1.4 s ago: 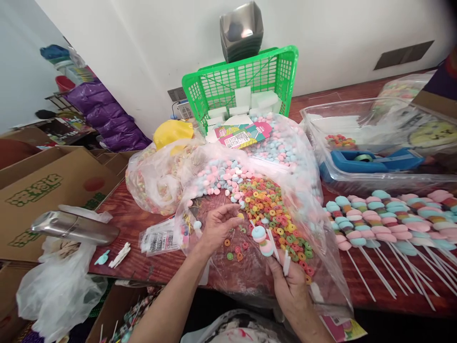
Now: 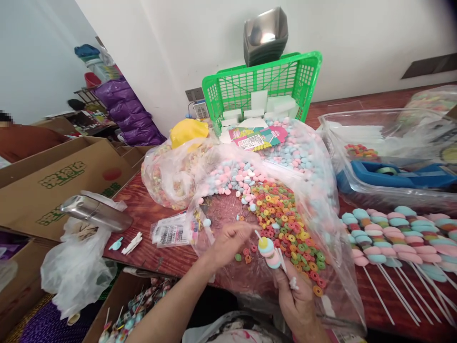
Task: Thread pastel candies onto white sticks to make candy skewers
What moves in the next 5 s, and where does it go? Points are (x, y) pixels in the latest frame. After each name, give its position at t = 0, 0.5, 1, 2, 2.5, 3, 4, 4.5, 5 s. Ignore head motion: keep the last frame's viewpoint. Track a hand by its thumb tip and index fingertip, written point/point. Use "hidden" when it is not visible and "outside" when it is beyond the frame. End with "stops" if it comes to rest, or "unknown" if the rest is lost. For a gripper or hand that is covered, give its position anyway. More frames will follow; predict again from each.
candy skewer: (269, 252) (277, 251) (295, 247) (281, 247) (269, 249) stops
bunch of white sticks: (290, 276) (302, 281) (326, 285) (306, 276) (285, 270) (283, 274) (279, 275) (278, 274) (279, 279)
yellow candy ring: (264, 243) (271, 240) (291, 234) (274, 235) (262, 238) (260, 235) (260, 237) (259, 237) hidden
pink marshmallow candy: hidden hidden hidden (254, 236) (254, 227) (252, 222) (260, 228) (261, 232) (263, 237)
left hand: (250, 226)/(261, 234) (242, 201)/(248, 202) (256, 257)/(267, 256) (256, 237)/(255, 235) (255, 230)/(257, 224) (252, 224)/(255, 219) (256, 235)/(267, 232) (257, 225)/(262, 220) (262, 224)/(266, 216)
right hand: (278, 270)/(268, 259) (284, 269)/(276, 268) (295, 265)/(287, 266) (292, 270)/(281, 260) (287, 270)/(273, 262) (293, 276)/(275, 259) (282, 273)/(267, 262) (288, 277)/(271, 260) (286, 277)/(267, 262)

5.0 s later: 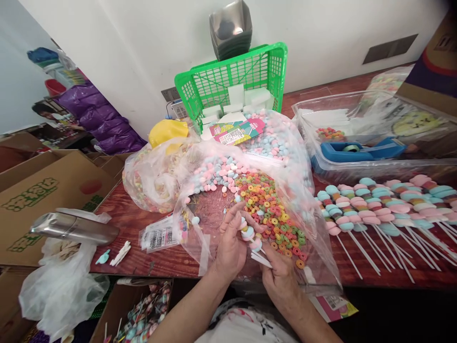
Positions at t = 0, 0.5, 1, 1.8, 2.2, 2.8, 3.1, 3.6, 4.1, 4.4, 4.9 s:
candy skewer: (250, 235) (250, 234) (245, 231) (256, 222) hidden hidden hidden hidden hidden hidden hidden
bunch of white sticks: (263, 260) (275, 262) (268, 258) (286, 256) (291, 257) (297, 258) (266, 257) (280, 262) (270, 259) (277, 259) (266, 256)
white skewer stick: hidden hidden hidden hidden hidden hidden hidden (256, 242) (249, 241) (247, 235) (253, 236)
pink marshmallow candy: hidden hidden hidden hidden hidden hidden hidden hidden (219, 211) (221, 209) (238, 216)
left hand: (240, 212)/(246, 205) (244, 199)/(248, 220) (232, 197)/(239, 220) (233, 200)/(247, 203) (251, 216)/(257, 216) (250, 228)/(257, 233) (208, 190)/(213, 190) (207, 191)/(214, 185) (218, 213)/(224, 209) (224, 212)/(227, 202) (241, 222)/(240, 211)
right hand: (269, 257)/(252, 247) (260, 256)/(250, 258) (259, 254)/(246, 254) (287, 251)/(271, 242) unknown

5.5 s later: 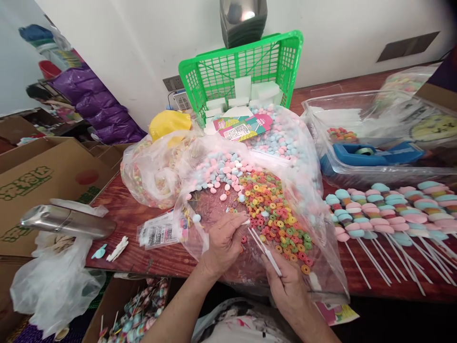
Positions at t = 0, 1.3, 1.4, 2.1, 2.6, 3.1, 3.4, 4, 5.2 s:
bunch of white sticks: (272, 261) (338, 283) (345, 272) (337, 265) (305, 267) (320, 273) (318, 267) (296, 270) (270, 262)
white skewer stick: (256, 240) (298, 243) (306, 237) (299, 235) (275, 241) (285, 240) (286, 238) (269, 242) (264, 243)
pink marshmallow candy: (246, 221) (297, 243) (306, 236) (299, 235) (275, 241) (285, 240) (286, 238) (269, 243) (264, 243)
orange candy ring: hidden hidden hidden hidden hidden hidden hidden (249, 217) (250, 230)
left hand: (244, 227)/(252, 219) (262, 217)/(265, 217) (261, 217)/(264, 218) (242, 211)/(245, 215) (218, 197)/(222, 195) (232, 202)/(235, 202) (249, 220)/(250, 216) (248, 219)/(249, 215) (251, 232)/(245, 224)
right hand: (269, 259)/(254, 245) (292, 248)/(283, 250) (296, 246)/(288, 249) (292, 248)/(287, 250) (275, 254)/(270, 262) (281, 247)/(275, 257) (281, 248)/(276, 255) (274, 255)/(266, 250) (284, 268)/(263, 243)

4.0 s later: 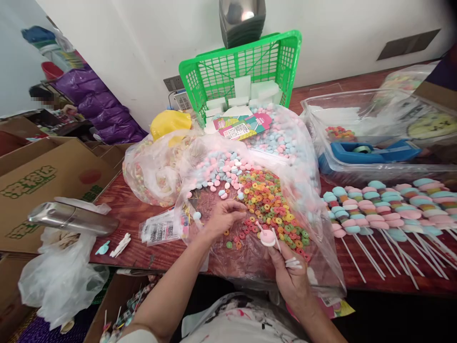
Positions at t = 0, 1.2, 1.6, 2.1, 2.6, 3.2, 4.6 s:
bunch of white sticks: (293, 264) (269, 256) (280, 253) (300, 247) (276, 258) (276, 254) (282, 250)
white skewer stick: (267, 237) (263, 238) (264, 237) (277, 231) (264, 237) (265, 236) (266, 232)
pink marshmallow candy: (268, 238) (263, 238) (264, 238) (278, 233) (265, 239) (268, 239) (270, 236)
orange candy ring: (248, 213) (248, 225) (257, 228) (275, 227) (260, 234) (261, 233) (265, 229)
left hand: (247, 215)/(248, 211) (249, 227)/(244, 219) (257, 229)/(256, 220) (237, 200)/(237, 196) (224, 199)/(227, 196) (251, 215)/(252, 204) (256, 218)/(260, 203)
right hand: (272, 249)/(264, 245) (282, 262)/(262, 239) (272, 254)/(262, 246) (276, 244)/(275, 258) (274, 252)/(262, 241) (277, 254)/(262, 248) (274, 248)/(264, 245)

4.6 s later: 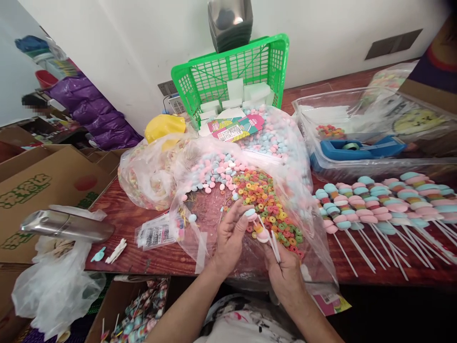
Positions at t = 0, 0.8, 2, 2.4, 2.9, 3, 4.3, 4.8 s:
bunch of white sticks: (276, 249) (283, 246) (303, 241) (288, 247) (290, 249) (289, 249) (316, 248) (311, 251)
white skewer stick: (260, 232) (263, 235) (269, 230) (259, 230) (261, 229) (260, 230) (281, 225) (277, 227)
pink marshmallow candy: (264, 235) (264, 239) (270, 235) (262, 234) (263, 233) (263, 234) (282, 231) (279, 231)
orange candy ring: (258, 229) (261, 232) (267, 227) (258, 228) (259, 228) (259, 228) (279, 223) (275, 225)
blue and pink marshmallow candy: (250, 215) (256, 225) (265, 219) (256, 220) (257, 220) (256, 221) (277, 215) (273, 216)
left hand: (248, 218)/(252, 203) (260, 226)/(266, 218) (248, 218)/(236, 189) (209, 191)/(213, 190) (216, 191)/(223, 191) (215, 186)/(221, 188) (226, 220)/(231, 220) (241, 226)/(247, 228)
right hand: (267, 247)/(258, 245) (264, 249)/(258, 250) (270, 243)/(268, 246) (263, 248)/(261, 256) (265, 246)/(261, 253) (264, 246)/(261, 255) (282, 244)/(277, 248) (282, 243)/(277, 251)

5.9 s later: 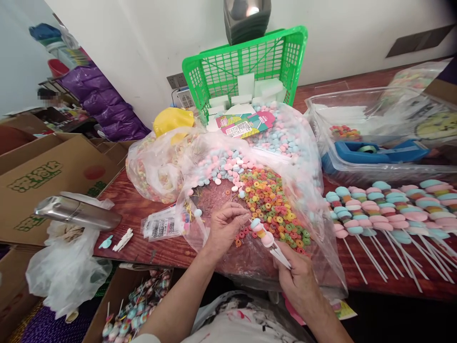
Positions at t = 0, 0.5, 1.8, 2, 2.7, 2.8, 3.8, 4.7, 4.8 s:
bunch of white sticks: (280, 257) (285, 251) (280, 256) (285, 258) (317, 246) (307, 250) (278, 258) (267, 258) (272, 254)
white skewer stick: (263, 233) (264, 233) (262, 235) (265, 236) (283, 229) (276, 233) (262, 238) stops
pink marshmallow candy: (267, 239) (268, 238) (266, 240) (269, 241) (285, 235) (279, 238) (266, 243) (265, 241) (267, 239)
orange candy ring: (262, 233) (262, 232) (261, 234) (264, 235) (283, 228) (276, 232) (261, 238) stops
blue and pink marshmallow candy: (256, 226) (257, 225) (256, 227) (261, 228) (280, 220) (273, 225) (256, 229) stops
red candy ring: (248, 217) hidden (249, 223) (255, 223) (276, 215) (268, 219) (250, 226) (252, 225) (254, 224)
pink marshmallow candy: hidden hidden hidden hidden (228, 222) (229, 222) (241, 214) (249, 220) (252, 219)
left hand: (250, 216)/(250, 214) (246, 219)/(252, 216) (248, 220)/(252, 217) (256, 222)/(259, 219) (232, 225)/(235, 212) (231, 225)/(237, 216) (245, 218)/(242, 205) (248, 226)/(255, 217) (250, 227)/(255, 216)
right hand: (282, 255)/(265, 243) (277, 252)/(270, 256) (279, 254)/(264, 242) (277, 255)/(265, 250) (283, 244)/(283, 259) (280, 248)/(280, 262) (277, 257)/(264, 248) (281, 260)/(264, 244) (282, 258)/(264, 243)

